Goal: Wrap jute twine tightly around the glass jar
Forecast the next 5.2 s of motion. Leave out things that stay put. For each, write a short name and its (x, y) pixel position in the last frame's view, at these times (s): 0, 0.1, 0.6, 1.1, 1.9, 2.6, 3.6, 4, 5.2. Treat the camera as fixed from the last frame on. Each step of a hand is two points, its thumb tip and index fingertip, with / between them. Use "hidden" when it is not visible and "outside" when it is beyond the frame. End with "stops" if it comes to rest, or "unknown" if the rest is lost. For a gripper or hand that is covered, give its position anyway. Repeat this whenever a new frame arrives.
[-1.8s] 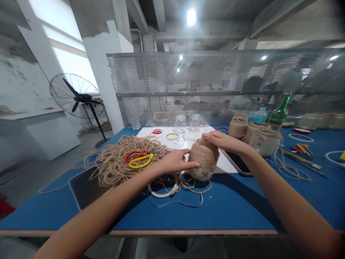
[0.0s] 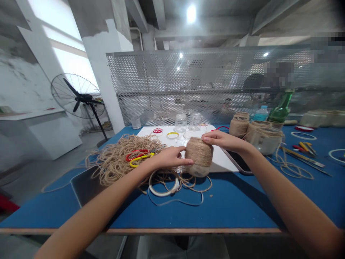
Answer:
left hand: (193, 162)/(190, 153) (194, 162)/(190, 154) (201, 164)/(189, 155) (204, 166)/(188, 154) (193, 158)/(188, 149) (192, 157)/(186, 149) (195, 160)/(186, 150) stops
right hand: (204, 140)/(212, 146) (204, 140)/(214, 146) (200, 135)/(214, 144) (200, 142)/(209, 148) (204, 140)/(211, 146) (204, 139)/(207, 146) stops

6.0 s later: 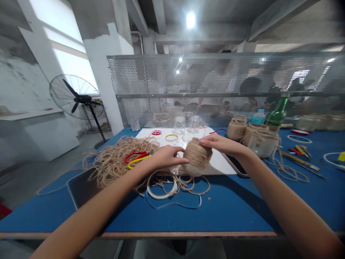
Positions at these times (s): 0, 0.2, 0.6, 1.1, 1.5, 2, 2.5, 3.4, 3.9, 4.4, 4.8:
left hand: (189, 162)/(186, 154) (188, 162)/(186, 154) (187, 162)/(183, 151) (191, 163)/(179, 154) (189, 161)/(181, 152) (182, 158)/(180, 149) (181, 156)/(177, 151) (188, 160)/(186, 154) (190, 162)/(186, 154) (188, 163)/(186, 154) (185, 162)/(184, 155)
right hand: (200, 142)/(209, 150) (202, 142)/(209, 149) (201, 144)/(208, 151) (198, 140)/(204, 149) (197, 142)/(206, 149) (199, 142)/(207, 149) (199, 143)/(205, 150) (201, 134)/(208, 147) (198, 141)/(205, 149) (200, 143)/(207, 150) (203, 144)/(211, 151)

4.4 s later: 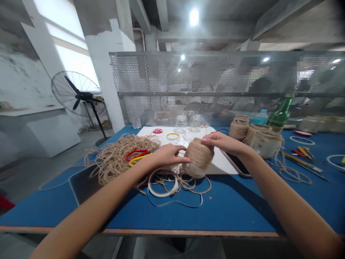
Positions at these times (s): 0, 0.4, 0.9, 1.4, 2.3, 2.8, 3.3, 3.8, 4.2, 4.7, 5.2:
left hand: (190, 161)/(188, 153) (187, 161)/(186, 154) (191, 162)/(188, 156) (195, 164)/(188, 155) (193, 162)/(185, 151) (199, 166)/(184, 152) (194, 162)/(184, 153) (190, 160)/(183, 153) (192, 164)/(189, 153) (197, 166)/(191, 153) (195, 164)/(190, 154)
right hand: (203, 142)/(209, 149) (206, 143)/(214, 150) (205, 138)/(209, 149) (203, 143)/(202, 151) (204, 143)/(212, 149) (200, 140)/(207, 148) (202, 140)/(206, 149) (203, 141)/(209, 149) stops

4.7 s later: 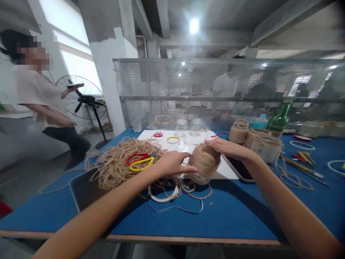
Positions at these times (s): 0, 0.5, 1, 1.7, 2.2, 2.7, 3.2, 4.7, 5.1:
twine-wrapped glass jar: (204, 164) (203, 163) (197, 160) (197, 161) (198, 161) (199, 161) stops
left hand: (197, 171)/(191, 158) (196, 169)/(190, 158) (192, 166)/(187, 154) (190, 166)/(186, 156) (192, 166)/(186, 158) (194, 167)/(186, 158) (193, 168)/(186, 158) (191, 164)/(185, 155) (191, 164)/(185, 157)

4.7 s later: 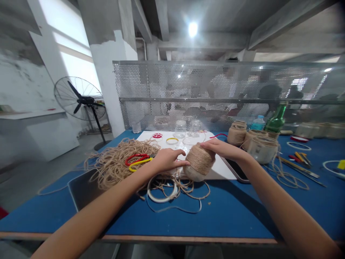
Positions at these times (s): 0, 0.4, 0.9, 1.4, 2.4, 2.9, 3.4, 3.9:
left hand: (189, 164)/(184, 156) (189, 164)/(183, 158) (190, 167)/(185, 158) (191, 169)/(181, 157) (192, 171)/(183, 157) (188, 167)/(183, 156) (189, 168)/(184, 158) (194, 169)/(183, 158)
right hand: (201, 144)/(201, 154) (201, 145)/(202, 155) (201, 146)/(202, 156) (201, 148)/(207, 157) (198, 146)/(195, 155) (199, 147)/(198, 156) (200, 148)/(204, 158) (197, 144)/(197, 154)

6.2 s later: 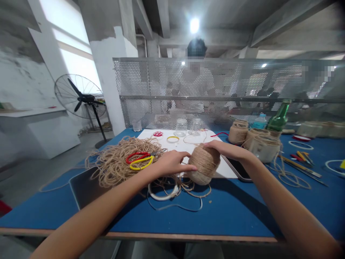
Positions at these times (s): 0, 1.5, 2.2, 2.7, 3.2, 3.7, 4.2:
left hand: (197, 169)/(191, 159) (192, 167)/(186, 154) (192, 166)/(186, 155) (193, 168)/(189, 157) (194, 167)/(188, 159) (191, 165)/(188, 158) (190, 166)/(187, 160)

